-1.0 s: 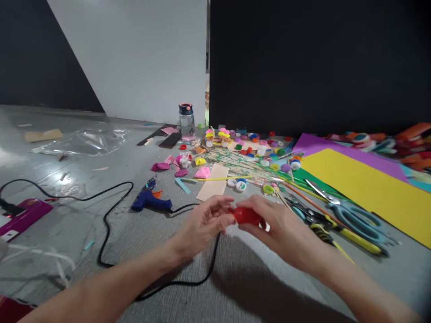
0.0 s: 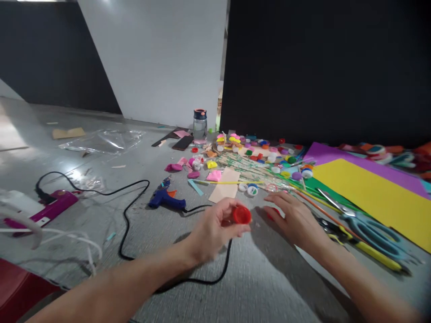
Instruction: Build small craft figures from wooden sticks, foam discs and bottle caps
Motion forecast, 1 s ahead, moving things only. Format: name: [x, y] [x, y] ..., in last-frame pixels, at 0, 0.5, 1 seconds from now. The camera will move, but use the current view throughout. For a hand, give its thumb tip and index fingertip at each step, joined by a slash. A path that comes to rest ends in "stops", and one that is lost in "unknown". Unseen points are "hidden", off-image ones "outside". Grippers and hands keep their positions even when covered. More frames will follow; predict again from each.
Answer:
red bottle cap: [241, 215] [263, 282] [171, 196]
red bottle cap: [269, 214] [261, 217] [261, 217]
left hand: [255, 232]/[250, 214] [268, 304]/[283, 281] [196, 208]/[174, 173]
right hand: [266, 207]/[264, 202] [174, 201]/[179, 195] [193, 186]/[192, 177]

